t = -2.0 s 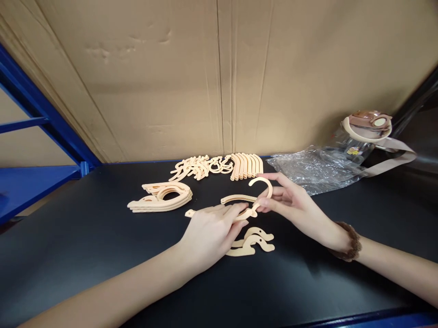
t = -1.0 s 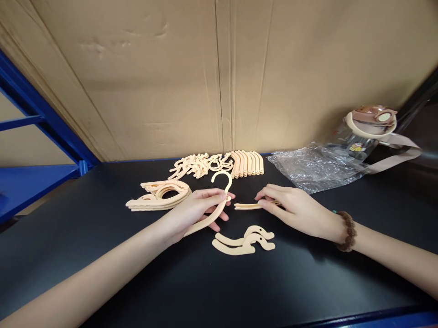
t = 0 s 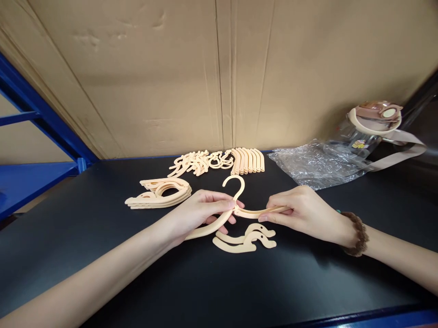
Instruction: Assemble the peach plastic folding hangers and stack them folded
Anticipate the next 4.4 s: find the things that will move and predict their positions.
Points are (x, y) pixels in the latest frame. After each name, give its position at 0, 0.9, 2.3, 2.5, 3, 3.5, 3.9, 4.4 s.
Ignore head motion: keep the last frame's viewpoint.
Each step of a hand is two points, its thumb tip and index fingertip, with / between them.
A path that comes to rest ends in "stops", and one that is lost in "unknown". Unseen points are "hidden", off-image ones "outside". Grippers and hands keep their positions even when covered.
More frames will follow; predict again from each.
peach hanger hook with attached arm: (233, 204) (233, 201) (236, 210) (240, 209) (276, 201) (276, 205) stops
peach curved hanger arm: (259, 214) (254, 216) (260, 193) (261, 191) (269, 167) (257, 175) (256, 185) (251, 193)
left hand: (240, 203)/(246, 209) (240, 202)/(246, 213) (245, 219)/(223, 229) (247, 222)/(224, 233) (247, 222)/(245, 216) (237, 211)/(241, 209) (233, 215)/(248, 210) (238, 217)/(247, 216)
right hand: (260, 216)/(279, 223) (257, 216)/(276, 230) (265, 217)/(252, 203) (262, 222)/(246, 201) (270, 187)/(276, 190) (272, 190)/(269, 192) (269, 192)/(265, 187) (268, 193)/(263, 194)

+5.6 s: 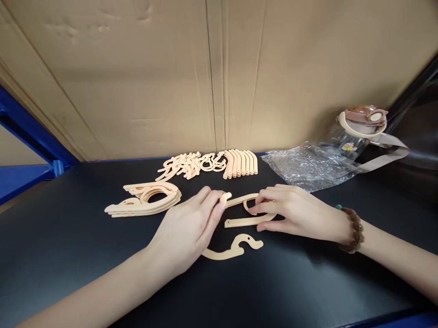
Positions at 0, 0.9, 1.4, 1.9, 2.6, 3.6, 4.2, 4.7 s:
peach hanger hook with attached arm: (267, 216) (258, 210) (258, 210) (259, 213) (260, 214) stops
peach curved hanger arm: (246, 197) (242, 187) (244, 190) (243, 189) (245, 187) stops
peach notched hanger end piece: (223, 198) (215, 210) (218, 214) (220, 220) stops
left hand: (221, 206)/(224, 203) (234, 220)/(208, 225) (232, 223)/(211, 227) (232, 228)/(211, 230) (231, 230)/(211, 228) (230, 227)/(212, 230) stops
right hand: (259, 228)/(254, 216) (260, 213)/(259, 215) (259, 213)/(257, 215) (253, 220)/(260, 220) (251, 220)/(263, 221) stops

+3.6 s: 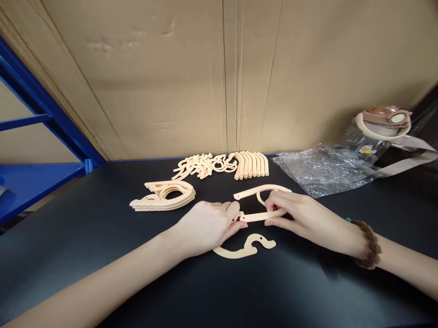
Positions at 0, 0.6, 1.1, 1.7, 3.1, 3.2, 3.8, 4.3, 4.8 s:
peach hanger hook with attached arm: (275, 213) (276, 212) (277, 213) (277, 214) (280, 217) stops
peach curved hanger arm: (260, 189) (261, 186) (262, 186) (261, 188) (262, 193) (262, 194) (263, 196) (263, 197) (266, 187)
peach notched hanger end piece: (237, 216) (236, 216) (238, 217) (238, 218) hidden hidden hidden hidden (240, 225)
left hand: (245, 222)/(228, 224) (245, 224)/(230, 225) (245, 223)/(231, 223) (242, 225)/(229, 225) (244, 224)/(228, 224) (244, 224)/(228, 225) (244, 230)/(231, 225) (246, 232)/(231, 228) (241, 226)/(230, 229)
right hand: (267, 219)/(277, 219) (268, 218)/(280, 219) (268, 217)/(279, 217) (267, 220)/(278, 219) (267, 226)/(279, 223) stops

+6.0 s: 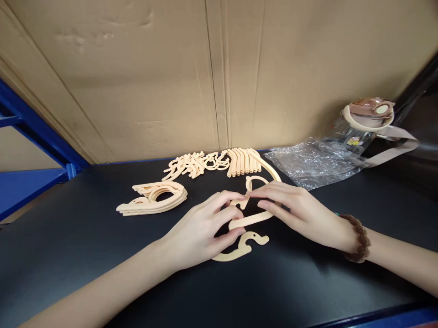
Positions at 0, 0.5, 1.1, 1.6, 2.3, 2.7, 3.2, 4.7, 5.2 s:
peach hanger hook with attached arm: (267, 214) (271, 207) (265, 203) (274, 209) (264, 193) (265, 201) (258, 214) (216, 219) (214, 219)
peach curved hanger arm: (271, 170) (289, 194) (290, 194) (289, 204) (279, 182) (266, 178) (246, 182) (232, 230) (228, 228)
peach notched hanger end piece: (242, 201) (238, 188) (234, 190) (242, 211) hidden hidden (223, 189) (220, 194) (221, 197)
peach notched hanger end piece: (242, 248) (242, 248) (242, 248) (242, 248) (242, 248) (242, 248) (242, 248) (247, 251) (277, 220)
left hand: (241, 228)/(243, 225) (242, 229)/(242, 230) (229, 217)/(229, 223) (228, 230)/(240, 216) (233, 211)/(235, 213) (233, 216)/(242, 215) (232, 198)/(231, 188) (215, 200)/(221, 186) (209, 202)/(219, 198)
right hand: (261, 206)/(248, 199) (272, 190)/(257, 181) (276, 202)/(268, 192) (274, 188)/(268, 192) (276, 207)/(265, 181) (269, 210)/(255, 172) (261, 206)/(250, 181) (263, 252)/(267, 239) (269, 203)/(271, 209)

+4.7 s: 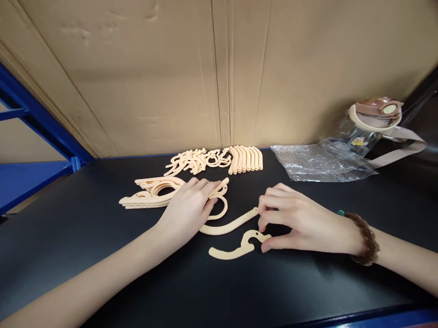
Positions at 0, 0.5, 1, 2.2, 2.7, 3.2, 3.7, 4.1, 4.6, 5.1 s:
peach hanger hook with attached arm: (216, 214) (214, 214) (193, 208) (195, 204) (195, 204) (194, 203) stops
peach curved hanger arm: (231, 226) (227, 223) (236, 220) (235, 225) (234, 223) (229, 221) (226, 226) (225, 227) (224, 231) (223, 232)
peach notched hanger end piece: (220, 190) (221, 194) hidden (225, 193) (225, 194) (217, 186) (216, 186) (216, 187) (212, 185) (212, 186)
peach notched hanger end piece: (245, 246) (276, 218) (274, 219) (263, 213) (261, 214) (261, 216) (255, 225) (255, 229) (255, 234) (254, 237)
left hand: (215, 196)/(221, 183) (209, 197)/(219, 194) (247, 230)/(247, 209) (245, 231)/(237, 233) (245, 230)/(240, 231) (244, 227)/(246, 216) (245, 234)/(247, 231) (243, 236)/(246, 234) (245, 242)/(251, 226) (244, 244)/(254, 220)
right hand: (261, 248)/(265, 235) (269, 201)/(271, 206) (265, 214)/(271, 211) (261, 215)/(267, 219) (258, 219)/(269, 225) (259, 222)/(272, 230) (258, 233)/(266, 234) (257, 239)/(264, 232) (255, 251)/(263, 232) (254, 259)/(264, 233)

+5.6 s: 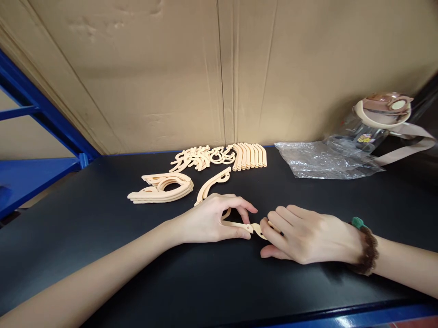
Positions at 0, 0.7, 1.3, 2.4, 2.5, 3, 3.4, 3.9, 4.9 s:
peach hanger hook with attached arm: (200, 196) (206, 190) (228, 210) (216, 219) (216, 220) (213, 224) (222, 216) (239, 235) (271, 197)
peach curved hanger arm: (231, 224) (234, 221) (244, 225) (236, 238) (236, 239) (240, 240) (253, 229) (260, 223) (255, 187)
peach notched hanger end piece: (221, 179) (225, 179) hidden (219, 193) (219, 194) (218, 196) (227, 197) (238, 198) (240, 209)
peach notched hanger end piece: (261, 231) (275, 224) (280, 224) (257, 202) (256, 204) (254, 208) (256, 205) (257, 202) (240, 193)
left hand: (252, 237)/(258, 215) (252, 231)/(251, 216) (251, 218)/(252, 198) (233, 198)/(229, 187) (232, 196)/(228, 188) (219, 201)/(231, 192) (218, 189)/(221, 188) (228, 202)/(246, 196) (246, 222)/(249, 188)
right hand: (261, 250)/(269, 226) (264, 236)/(280, 228) (263, 239)/(285, 227) (271, 220)/(261, 222) (272, 220)/(261, 222) (267, 237)/(258, 219) (279, 229)/(262, 232) (270, 202)/(261, 200) (267, 190)/(268, 197)

